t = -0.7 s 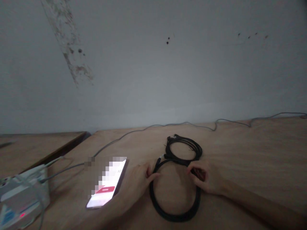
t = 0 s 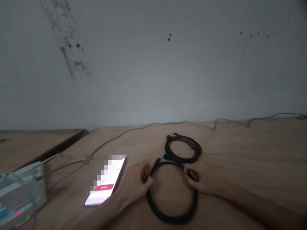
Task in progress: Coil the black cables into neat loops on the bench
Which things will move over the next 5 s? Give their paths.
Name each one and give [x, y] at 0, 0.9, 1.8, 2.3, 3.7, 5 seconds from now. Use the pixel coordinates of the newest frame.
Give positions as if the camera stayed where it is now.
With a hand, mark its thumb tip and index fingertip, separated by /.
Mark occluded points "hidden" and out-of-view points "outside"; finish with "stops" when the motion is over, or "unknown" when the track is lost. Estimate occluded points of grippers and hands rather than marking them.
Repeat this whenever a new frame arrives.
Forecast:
left hand: [149, 179]/[150, 175] [150, 172]/[150, 173] [144, 172]/[147, 175] [148, 175]/[149, 175] [148, 165]/[145, 174] [148, 168]/[148, 173]

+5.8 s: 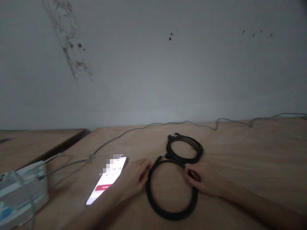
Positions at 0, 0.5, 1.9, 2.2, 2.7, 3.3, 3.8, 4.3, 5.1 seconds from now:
coiled black cable: [172, 189] [172, 188] hidden [174, 191] [173, 190] [174, 191] [174, 191] [174, 189] [166, 192]
thin black twist tie: hidden hidden [148, 160] [144, 156] [160, 168] [163, 174] [177, 168] [190, 169] [213, 171]
left hand: [147, 173]/[152, 172] [149, 168]/[148, 173] [147, 159]/[148, 163] [144, 155]/[142, 160] [157, 166]/[155, 173] [159, 171]/[157, 178] [160, 173]/[159, 178] [160, 181]/[158, 186] [158, 178]/[162, 170]

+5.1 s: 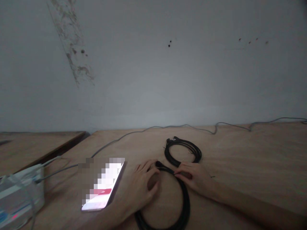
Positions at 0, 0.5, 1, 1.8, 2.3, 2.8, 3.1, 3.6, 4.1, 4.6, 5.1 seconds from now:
thin black twist tie: hidden hidden hidden hidden hidden [179, 164] [177, 166] [164, 173] [167, 180] [169, 180] [199, 167]
left hand: [156, 183]/[160, 175] [159, 184]/[161, 172] [159, 183]/[162, 174] [158, 183]/[162, 174] [158, 183]/[162, 173] [158, 182]/[161, 175] [157, 174]/[160, 173] [160, 179]/[159, 183] [159, 183]/[155, 187] [159, 184]/[156, 188] [160, 178]/[155, 188]
right hand: [178, 175]/[176, 177] [178, 172]/[180, 175] [178, 169]/[183, 176] [182, 174]/[178, 176] [185, 167]/[184, 170] [183, 163]/[185, 166] [181, 167]/[183, 171] [172, 173]/[171, 176] [179, 178]/[177, 180] [182, 179]/[175, 179] [201, 164]/[204, 172]

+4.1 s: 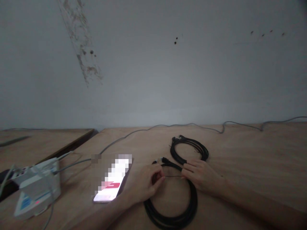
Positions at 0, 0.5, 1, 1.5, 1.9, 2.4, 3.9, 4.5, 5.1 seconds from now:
coiled black cable: [171, 195] [171, 195] [171, 195] [166, 191] [163, 189] [162, 185] [152, 166] [150, 159] [150, 159]
coiled black cable: [189, 152] [189, 152] [189, 152] [189, 152] [189, 152] [189, 152] [190, 152] [191, 154] [186, 164]
thin black twist tie: [173, 176] [174, 177] [205, 165] hidden hidden hidden hidden hidden hidden
left hand: [165, 179]/[161, 183] [165, 180]/[162, 184] [166, 174]/[161, 184] [162, 168]/[158, 179] [161, 169]/[155, 182] [171, 221]/[159, 203] [160, 180]/[162, 175] [157, 173]/[160, 168] [157, 164]/[157, 164]
right hand: [185, 176]/[183, 178] [188, 176]/[181, 176] [207, 162]/[210, 171] unknown

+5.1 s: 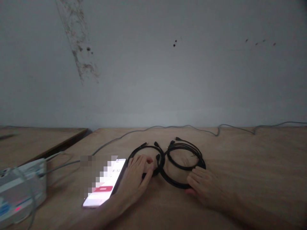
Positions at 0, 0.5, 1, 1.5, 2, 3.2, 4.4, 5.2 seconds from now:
coiled black cable: [182, 167] [180, 177] [181, 177] [182, 183] [175, 201] [173, 204] [173, 204] [174, 206]
thin black twist tie: hidden hidden hidden hidden hidden [162, 177] [202, 176] hidden
left hand: [152, 167]/[153, 166] [156, 178]/[156, 181] [154, 175]/[155, 179] [154, 172]/[154, 177] [156, 171]/[156, 175] [159, 171]/[156, 177] [155, 177]/[152, 166] [157, 178]/[159, 168]
right hand: [184, 189]/[189, 188] [188, 186]/[189, 186] [194, 164]/[191, 156] [197, 170]/[193, 161] [193, 183]/[188, 179] [165, 176]/[166, 176] [201, 169]/[201, 173] [196, 199]/[194, 193]

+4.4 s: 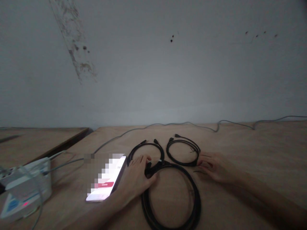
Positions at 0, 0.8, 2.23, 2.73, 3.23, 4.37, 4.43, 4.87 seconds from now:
thin black twist tie: [192, 193] [193, 194] [192, 196] hidden hidden [202, 165] [199, 168] hidden
left hand: [154, 173]/[151, 163] [156, 174]/[158, 164] stops
right hand: [199, 164]/[198, 168] [192, 193]/[191, 187] unknown

